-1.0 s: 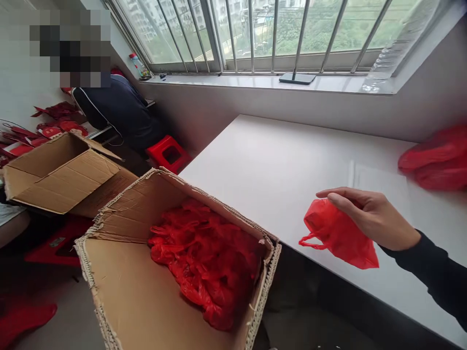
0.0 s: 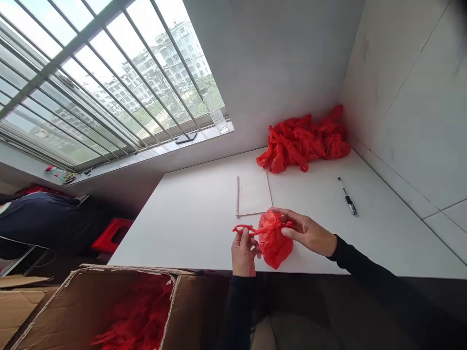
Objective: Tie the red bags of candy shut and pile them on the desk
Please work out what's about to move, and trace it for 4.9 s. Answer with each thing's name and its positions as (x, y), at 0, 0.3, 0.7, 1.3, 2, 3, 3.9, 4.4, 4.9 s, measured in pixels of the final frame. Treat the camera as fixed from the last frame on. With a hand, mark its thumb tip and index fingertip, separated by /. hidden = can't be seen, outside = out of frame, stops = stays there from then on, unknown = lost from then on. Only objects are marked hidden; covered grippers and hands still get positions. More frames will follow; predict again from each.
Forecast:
red plastic bag of candy: (274, 239) (276, 241) (274, 236) (271, 227) (246, 208) (248, 240) (231, 212) (241, 222) (244, 224)
left hand: (246, 226)/(252, 228) (236, 223)/(241, 228) (227, 211)/(232, 217) (259, 207)/(265, 203) (228, 205)/(236, 207) (242, 228)/(248, 226) (222, 209)/(226, 202) (224, 207)/(233, 210) (238, 227)/(241, 212)
right hand: (281, 228)/(271, 211) (291, 226)/(282, 220) (309, 219)/(302, 222) (302, 201)/(296, 209) (274, 188)/(273, 201) (250, 215)/(255, 209) (243, 218)/(247, 227) (251, 201)/(254, 212) (251, 222)/(249, 215)

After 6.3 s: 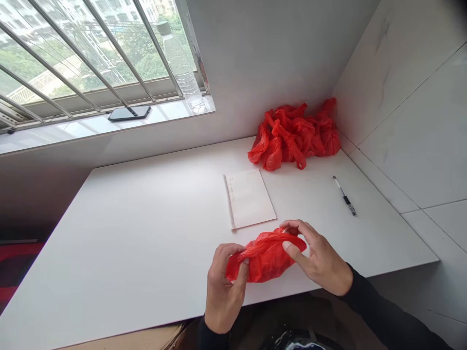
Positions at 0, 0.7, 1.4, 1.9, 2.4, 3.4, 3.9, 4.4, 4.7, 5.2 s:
red plastic bag of candy: (264, 258) (258, 260) (253, 273) (249, 268) (239, 269) (236, 273) (237, 273) (243, 277) (247, 280) (250, 303)
left hand: (246, 259)/(248, 251) (225, 264)/(221, 271) (229, 265)/(225, 262) (227, 263)/(224, 258) (217, 269)/(214, 256) (217, 274)/(208, 253) (216, 274)/(204, 254) (219, 277)/(211, 256) (217, 277)/(213, 251) (203, 295)/(221, 302)
right hand: (284, 241)/(281, 232) (313, 254)/(313, 241) (295, 282)/(269, 266) (266, 269)/(252, 261) (257, 270)/(245, 257) (247, 269)/(247, 273) (256, 272)/(244, 266) (266, 276)/(257, 265) (282, 270)/(271, 251) (281, 279)/(273, 276)

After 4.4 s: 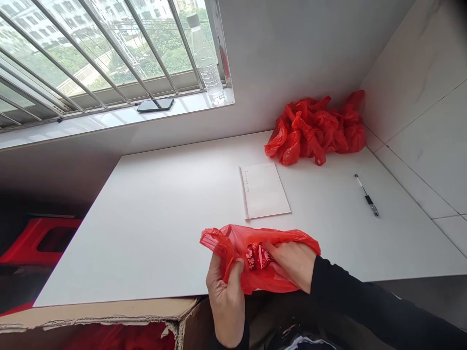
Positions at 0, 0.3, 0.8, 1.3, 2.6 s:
red plastic bag of candy: (257, 260) (262, 261) (266, 279) (282, 312) (277, 275)
left hand: (237, 254)/(228, 236) (236, 252)/(231, 231) (228, 261)/(243, 270) (217, 264)/(238, 254) (269, 266)/(279, 258)
right hand: (278, 262)/(270, 251) (296, 257)/(286, 238) (295, 265)/(287, 261) (331, 302)/(335, 312) (278, 226)/(264, 234)

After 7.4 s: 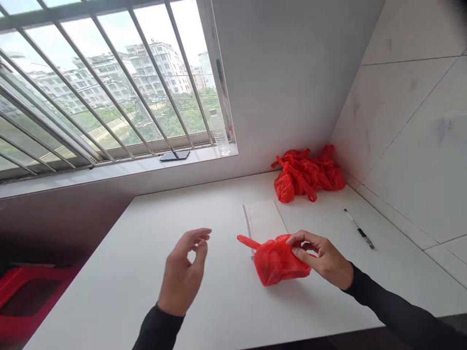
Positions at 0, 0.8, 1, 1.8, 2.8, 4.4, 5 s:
red plastic bag of candy: (277, 261) (297, 278) (300, 287) (306, 259) (286, 278) (273, 300) (305, 291)
right hand: (295, 247)/(289, 247) (321, 275)/(318, 270) (307, 280)/(304, 278) (348, 262)/(340, 244) (323, 286)/(314, 292) (288, 302)/(282, 305) (342, 259)/(336, 257)

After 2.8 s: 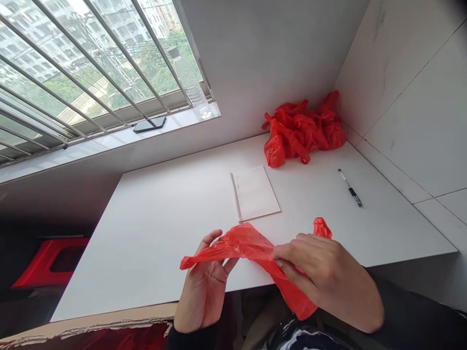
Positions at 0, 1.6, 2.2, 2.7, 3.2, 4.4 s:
red plastic bag of candy: (252, 249) (246, 262) (264, 264) (286, 252) (284, 236) (275, 251)
left hand: (217, 244)/(220, 233) (223, 241)/(230, 244) (200, 259)/(218, 242) (272, 233)/(271, 245) (285, 233)/(281, 223) (248, 231)/(264, 215)
right hand: (287, 254)/(278, 260) (263, 260)/(257, 263) (311, 228)/(308, 225) (283, 249)/(270, 221) (273, 228)/(261, 209) (264, 220)/(252, 218)

